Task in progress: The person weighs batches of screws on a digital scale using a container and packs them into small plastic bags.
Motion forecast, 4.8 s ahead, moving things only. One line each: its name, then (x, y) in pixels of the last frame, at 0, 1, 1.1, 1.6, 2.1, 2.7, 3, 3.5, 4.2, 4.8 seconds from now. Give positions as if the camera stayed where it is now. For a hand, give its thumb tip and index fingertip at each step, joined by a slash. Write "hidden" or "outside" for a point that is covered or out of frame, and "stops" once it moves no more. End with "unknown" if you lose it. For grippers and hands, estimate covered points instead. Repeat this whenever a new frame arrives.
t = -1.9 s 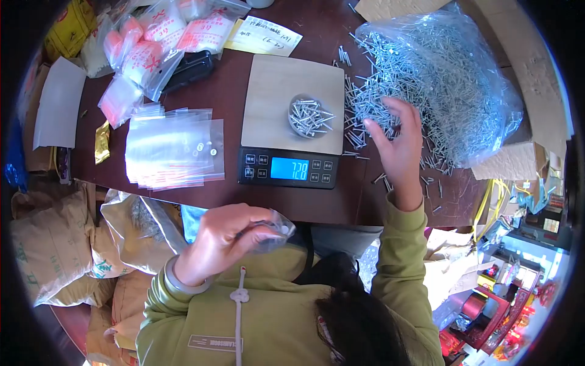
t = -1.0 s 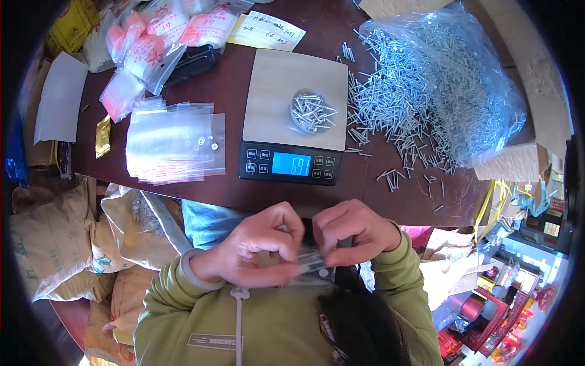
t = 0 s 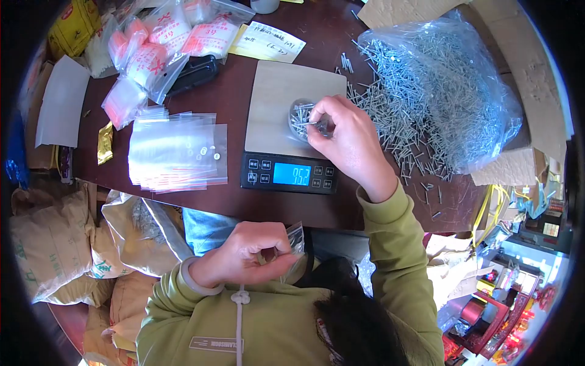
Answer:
small translucent plastic cup: (304, 121) (304, 121) (304, 121) (304, 121) (304, 121) (304, 121) (304, 121) (319, 125) (338, 148) (343, 161)
small clear zip bag: (293, 249) (291, 246) (290, 242) (283, 234) (285, 237) (284, 236) (281, 210) (277, 179) (301, 171) (309, 165)
batch of silver screws: (302, 120) (302, 120) (302, 120) (302, 120) (302, 120) (302, 120) (302, 120) (321, 123) (321, 152) (322, 164)
left hand: (291, 261)/(279, 261) (288, 258)/(278, 259) (288, 256)/(277, 257) (288, 250)/(281, 246) (291, 251)/(284, 248) (288, 250)/(283, 248) (279, 227)/(276, 222) (275, 197)/(273, 188) (296, 184)/(318, 174) (311, 180)/(304, 151)
right hand: (314, 128)/(321, 120) (306, 128)/(315, 113) (311, 124)/(320, 110) (383, 119)/(388, 115) (391, 127)/(390, 116) (351, 109)/(344, 94) (324, 146)/(343, 92) (311, 150)/(318, 104) (347, 174)/(317, 131) (343, 178)/(323, 139)

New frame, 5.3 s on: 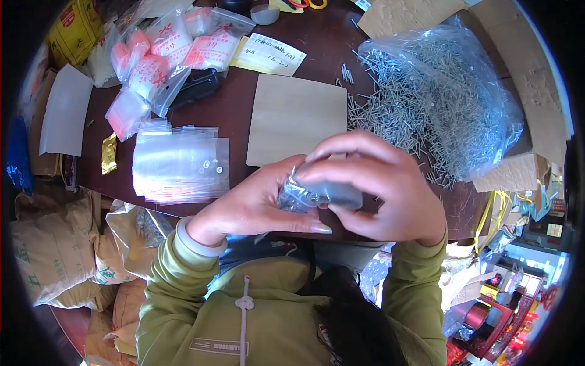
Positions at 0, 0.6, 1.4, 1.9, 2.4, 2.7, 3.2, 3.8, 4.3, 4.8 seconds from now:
small translucent plastic cup: (331, 193) (314, 140) (319, 142) stops
small clear zip bag: (294, 197) (279, 199) (296, 241) (286, 261) (258, 285) (221, 292) hidden hidden hidden hidden
batch of silver screws: (296, 195) (276, 203) (293, 243) (285, 261) (241, 284) (221, 293) hidden hidden hidden hidden
left hand: (322, 225)/(331, 179) (304, 217)/(310, 178) (306, 258)/(317, 236) (300, 269)/(307, 253) (263, 290)/(262, 284) (205, 292)/(202, 285) (145, 249)/(137, 248) (237, 225)/(240, 215) (304, 161)/(332, 152) (108, 28)/(102, 12)
right hand: (335, 204)/(306, 184) (316, 165)/(332, 117) (316, 250)/(320, 234) (310, 263)/(319, 259) (264, 291)/(283, 288) (239, 300)/(254, 296) (233, 301)/(235, 299) (275, 257)/(271, 252) (333, 203)/(334, 192) (381, 137)/(404, 115)

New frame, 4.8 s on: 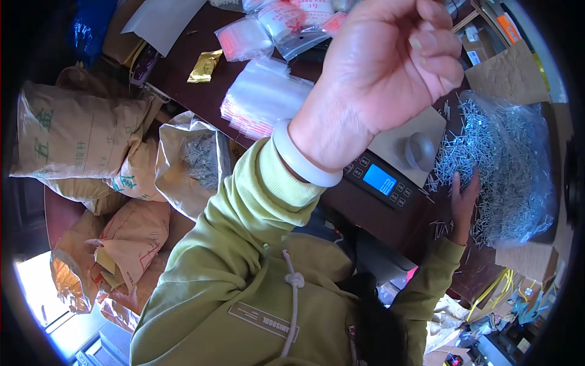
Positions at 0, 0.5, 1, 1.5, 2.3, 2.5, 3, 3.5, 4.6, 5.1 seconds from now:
small clear zip bag: hidden hidden hidden hidden hidden hidden hidden hidden (326, 130) (339, 147)
batch of silver screws: hidden hidden hidden hidden (488, 192) (471, 180) (416, 151) stops
pinch of silver screws: hidden hidden hidden hidden hidden hidden hidden hidden (437, 188) (450, 185)
left hand: outside outside (405, 113)/(404, 117) (313, 146)/(324, 115) (323, 137)/(330, 107) (323, 137)/(330, 106) unknown
right hand: (453, 174)/(476, 165) (446, 172)/(467, 160) (451, 185)/(463, 166) (452, 188)/(466, 169) (490, 186)/(494, 170) (480, 170)/(478, 163) (429, 142)/(424, 140) (448, 168)/(445, 164) (428, 195)/(438, 185) (441, 179)/(448, 180)

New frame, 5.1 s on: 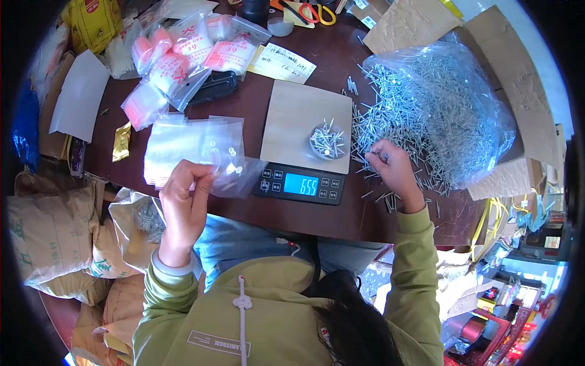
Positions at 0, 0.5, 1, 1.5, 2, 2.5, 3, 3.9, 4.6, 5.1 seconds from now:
small clear zip bag: (236, 177) (238, 194) (245, 196) (247, 194) (309, 239) (352, 270) (328, 282) (246, 234) (253, 239) (255, 237)
pinch of silver screws: (379, 156) (387, 148) (345, 121) hidden hidden hidden hidden hidden hidden hidden
left hand: (209, 174)/(207, 178) (238, 189)/(230, 186) (247, 191)/(237, 189) (249, 192)/(240, 188) (300, 236)/(303, 223) (319, 261)/(316, 264) (318, 256)/(307, 267) (248, 216)/(237, 216) (257, 223)/(248, 223) (259, 222)/(250, 222)
right hand: (367, 155)/(375, 152) (389, 130)/(379, 136) (321, 123)/(325, 117) (360, 101)/(353, 106) (328, 185)/(319, 196) (355, 225)/(341, 234) (352, 253)/(335, 259) (352, 161)/(352, 154) (341, 132)/(344, 128) (381, 128)/(384, 119)

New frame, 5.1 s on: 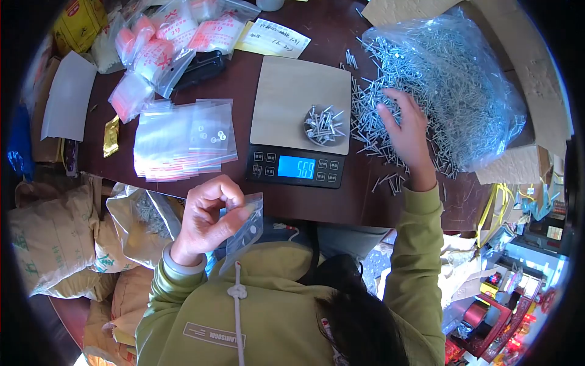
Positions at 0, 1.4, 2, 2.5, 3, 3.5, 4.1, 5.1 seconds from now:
small translucent plastic cup: (324, 126) (312, 135) (335, 159) (350, 144) (326, 122) stops
small clear zip bag: (243, 231) (278, 190) (300, 172) (310, 161) (301, 170) (284, 216) (339, 268) (338, 289)
batch of silver screws: (324, 125) (310, 135) (327, 161) (312, 160) (300, 177) (286, 214) (336, 261) (335, 281)
left hand: (247, 214)/(237, 214) (272, 201)/(270, 197) (298, 185)/(313, 176) (303, 172)/(310, 164) (290, 174)/(288, 166) (304, 224)/(308, 215) (315, 258)/(315, 250) (321, 327)/(320, 326)
right hand: (384, 105)/(387, 94) (321, 160)/(334, 103) (336, 169)/(319, 141) (353, 153)/(344, 112) (326, 162)/(334, 150) (302, 226)/(327, 218) (364, 275)/(390, 260) (379, 299)/(392, 289)

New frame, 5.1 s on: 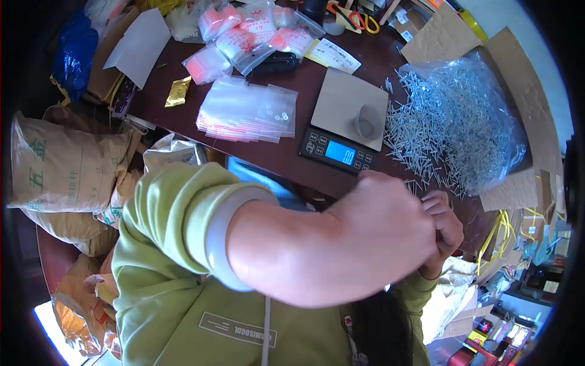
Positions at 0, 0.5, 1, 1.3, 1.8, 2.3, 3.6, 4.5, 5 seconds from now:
small clear zip bag: (379, 224) (376, 237) (360, 238) (369, 233) (271, 196) hidden hidden hidden hidden
batch of silver screws: (374, 225) (371, 238) (359, 240) (368, 234) (271, 197) hidden hidden hidden hidden
left hand: (375, 234)/(379, 223) (401, 273)/(421, 257) (394, 282)/(393, 278) (346, 236)/(348, 224) (256, 193)/(258, 193) (227, 189)/(227, 179) outside outside (299, 364)/outside
right hand: (414, 225)/(420, 227) (391, 241)/(402, 234) (375, 236)/(384, 237) (371, 240)/(382, 241) (397, 179)/(405, 165) (389, 143)/(409, 121) unknown

